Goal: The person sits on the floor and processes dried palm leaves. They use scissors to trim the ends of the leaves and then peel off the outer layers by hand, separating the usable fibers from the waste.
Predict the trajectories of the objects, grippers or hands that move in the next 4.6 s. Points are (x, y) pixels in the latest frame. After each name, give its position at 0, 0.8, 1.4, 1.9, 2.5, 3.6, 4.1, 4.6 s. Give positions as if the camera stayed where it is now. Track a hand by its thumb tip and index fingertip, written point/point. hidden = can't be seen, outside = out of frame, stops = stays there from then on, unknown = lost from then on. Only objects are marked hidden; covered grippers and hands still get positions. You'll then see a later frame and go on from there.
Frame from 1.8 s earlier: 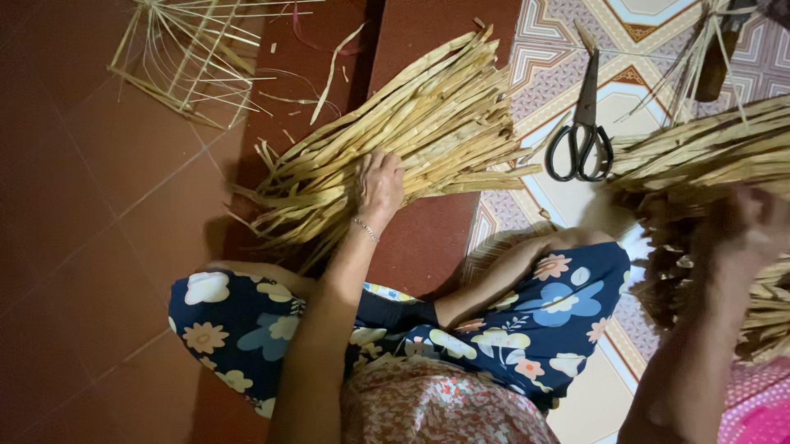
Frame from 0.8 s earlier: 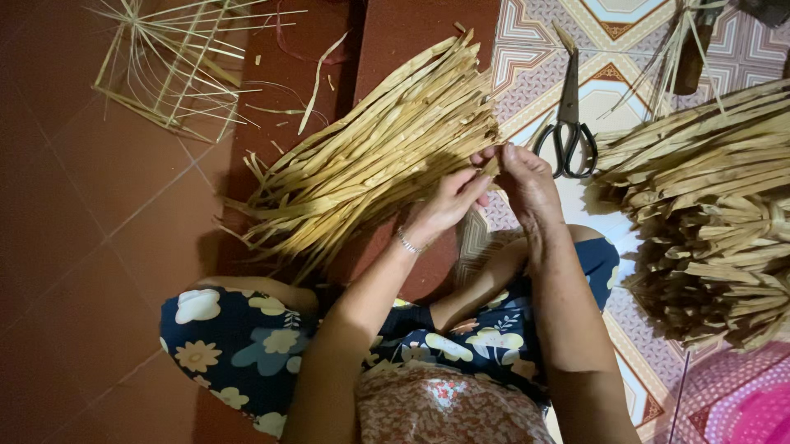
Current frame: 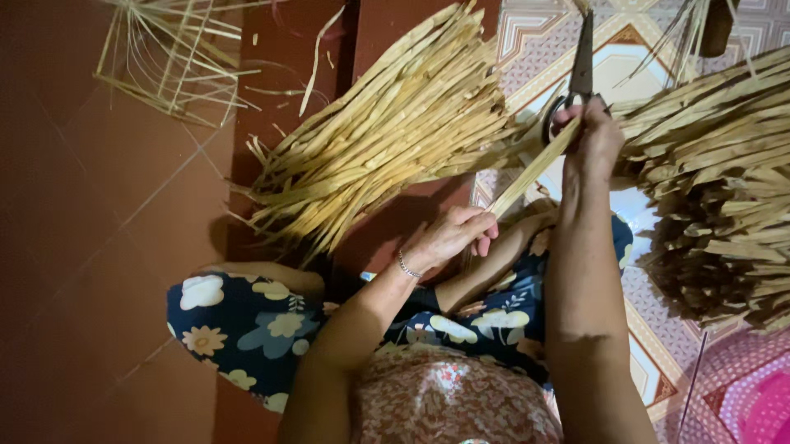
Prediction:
dried palm leaf strip: (506, 200) (463, 184) (436, 185) (443, 178) (447, 186) (439, 180) (458, 170) (742, 144)
left hand: (490, 222)/(490, 242) (462, 195)/(461, 212) (415, 182)/(412, 174) (424, 191)/(426, 192) (433, 194)/(433, 194) (405, 178)/(411, 174) (351, 161)/(354, 161) (399, 173)/(397, 163)
right hand: (601, 100)/(584, 108) (527, 131)/(566, 99) (455, 196)/(464, 193) (454, 182)/(455, 174) (454, 185)/(463, 188) (457, 197)/(453, 161) (507, 171)/(506, 161) (719, 147)/(718, 155)

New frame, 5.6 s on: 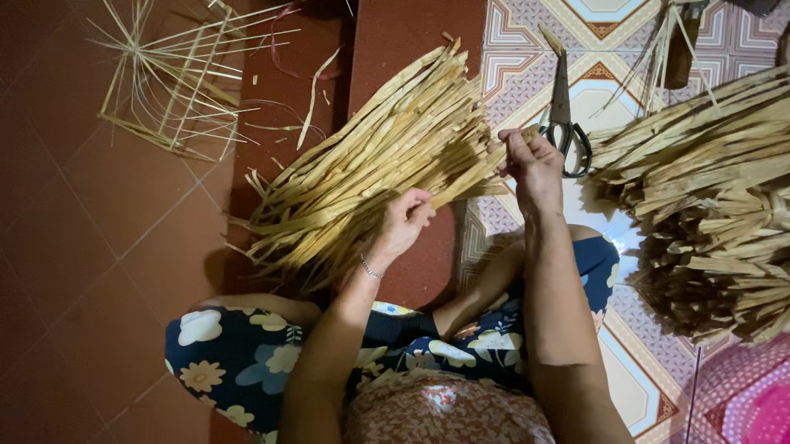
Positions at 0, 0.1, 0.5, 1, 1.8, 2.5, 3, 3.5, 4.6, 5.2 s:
dried palm leaf strip: (442, 197) (448, 200) (457, 193) (498, 201) (494, 211) (456, 203) (424, 190) (443, 194) (451, 202) (448, 200)
left hand: (429, 207)/(432, 200) (440, 208)/(441, 197) (494, 169)/(493, 186) (500, 205)/(502, 223) (478, 228)/(479, 247) (449, 207)/(446, 206) (405, 191)/(405, 189) (430, 205)/(432, 207) (450, 216)/(448, 193) (443, 199)/(444, 198)
right hand: (512, 135)/(501, 136) (510, 136)/(498, 140) (508, 138)/(491, 151) (559, 122)/(543, 134) (587, 121)/(573, 129) (448, 216)/(446, 180) (453, 203)/(457, 198) (457, 195)/(456, 193) (458, 203)/(456, 197) (451, 208)/(448, 199)

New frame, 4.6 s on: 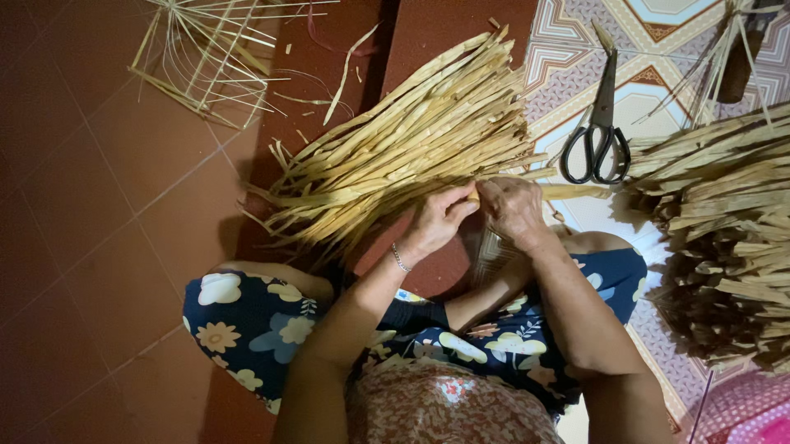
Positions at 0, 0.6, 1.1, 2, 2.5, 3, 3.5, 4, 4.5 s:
dried palm leaf strip: (474, 194) (472, 191) (468, 180) (746, 175) hidden hidden hidden hidden hidden
dried palm leaf strip: hidden hidden hidden (451, 193) (450, 193) (460, 193) (491, 184) (459, 171) (466, 176)
left hand: (473, 207)/(472, 185) (467, 190)/(467, 189) (366, 168)/(373, 171) (429, 195)/(431, 188) (436, 194)/(436, 193) (457, 183)/(455, 179) (472, 201)/(473, 186) (423, 159)/(431, 144) (450, 188)/(448, 198)
right hand: (483, 195)/(481, 188) (474, 200)/(473, 189) (507, 183)/(514, 183) (730, 183)/(778, 192) (615, 145)/(618, 146) (531, 153)/(533, 146) (584, 136)/(583, 136) (488, 192)/(484, 174) (495, 181)/(487, 172)

